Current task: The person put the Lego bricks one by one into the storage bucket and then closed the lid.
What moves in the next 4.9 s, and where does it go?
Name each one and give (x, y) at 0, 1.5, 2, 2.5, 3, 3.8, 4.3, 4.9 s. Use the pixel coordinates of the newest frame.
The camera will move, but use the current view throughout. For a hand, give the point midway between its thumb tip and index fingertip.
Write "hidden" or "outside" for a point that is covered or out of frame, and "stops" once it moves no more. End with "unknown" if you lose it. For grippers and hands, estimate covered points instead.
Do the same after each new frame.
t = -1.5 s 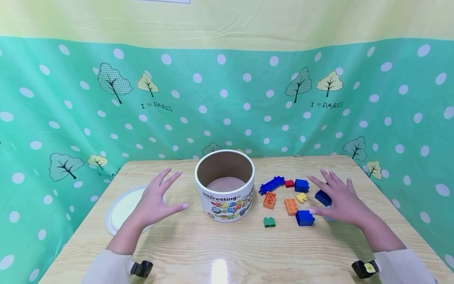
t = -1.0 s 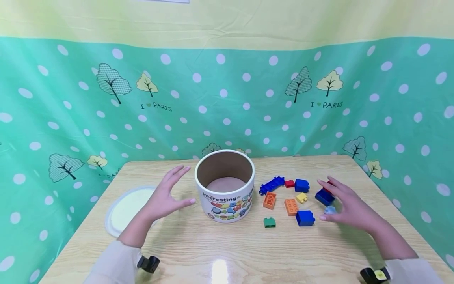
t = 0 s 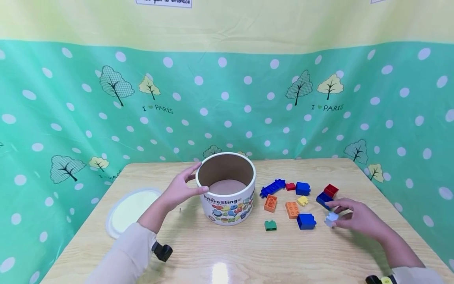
light blue Lego brick: (331, 219) (323, 208) (310, 195) (299, 179) (282, 166) (254, 161) (240, 159) (233, 157)
right hand: (327, 216) (321, 210) (311, 195) (299, 178) (282, 166) (252, 162) (238, 160) (230, 155)

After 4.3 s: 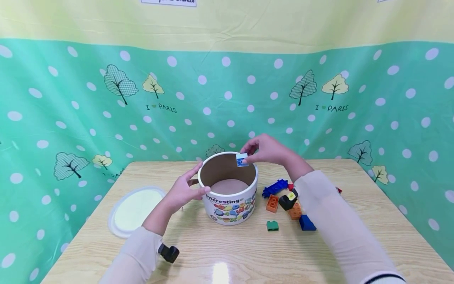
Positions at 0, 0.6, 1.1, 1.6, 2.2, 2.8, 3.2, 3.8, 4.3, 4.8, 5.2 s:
light blue Lego brick: (242, 159) (235, 157) (233, 188) stops
right hand: (240, 160) (233, 155) (234, 153) (241, 153) (260, 162) (279, 175) (290, 181) (304, 193) (311, 201) (314, 212) (312, 219)

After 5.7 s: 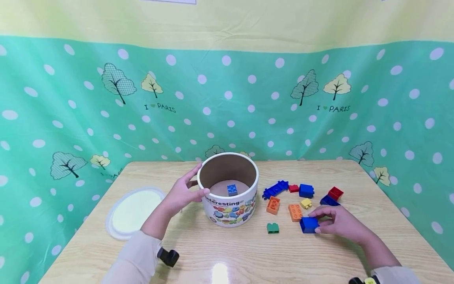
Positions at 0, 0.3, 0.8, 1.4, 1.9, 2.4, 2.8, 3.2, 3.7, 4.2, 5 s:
large dark blue Lego brick: (309, 225) (309, 225) (309, 219) (299, 204) (290, 192) (278, 179) (268, 169) (257, 163) (244, 158) (236, 155) (227, 170)
right hand: (310, 225) (311, 225) (310, 217) (302, 204) (291, 192) (280, 176) (270, 168) (257, 161) (244, 156) (235, 151) (231, 151)

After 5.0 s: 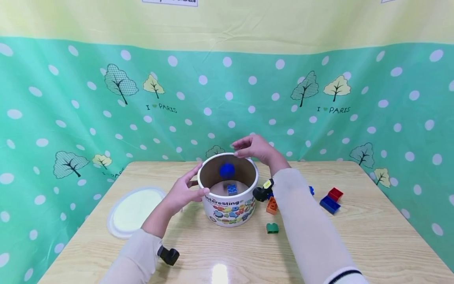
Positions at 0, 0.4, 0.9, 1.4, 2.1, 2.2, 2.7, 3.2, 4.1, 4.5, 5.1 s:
orange Lego brick: (294, 213) (294, 213) (294, 213) (294, 213) (294, 213) (294, 213) (294, 213) (294, 213) (291, 211) (291, 198) (283, 177)
right hand: (231, 151) (238, 152) (256, 163) (273, 175) (294, 192) (295, 195) (295, 206) (294, 211) (290, 212) (290, 200) (281, 179)

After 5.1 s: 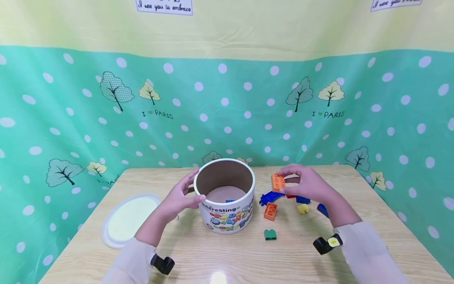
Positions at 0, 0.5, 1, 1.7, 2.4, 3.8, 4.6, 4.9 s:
orange Lego brick: (278, 182) (263, 171) (250, 164) (234, 159) (230, 159) (213, 196) stops
right hand: (277, 183) (261, 171) (247, 165) (232, 159) (227, 159) (245, 168) (264, 193) (270, 201)

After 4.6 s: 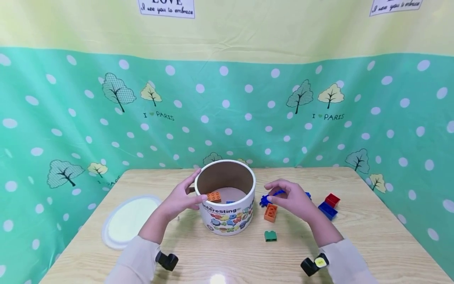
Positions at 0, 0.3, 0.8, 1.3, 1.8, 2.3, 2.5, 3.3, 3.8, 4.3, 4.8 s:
orange Lego brick: (270, 213) (270, 213) (270, 213) (270, 211) (272, 211) (275, 207) (276, 202) (275, 179) (262, 170) (251, 162) (239, 159)
right hand: (265, 194) (270, 202) (273, 209) (269, 213) (269, 213) (273, 209) (273, 204) (273, 179) (262, 170) (248, 164) (237, 161)

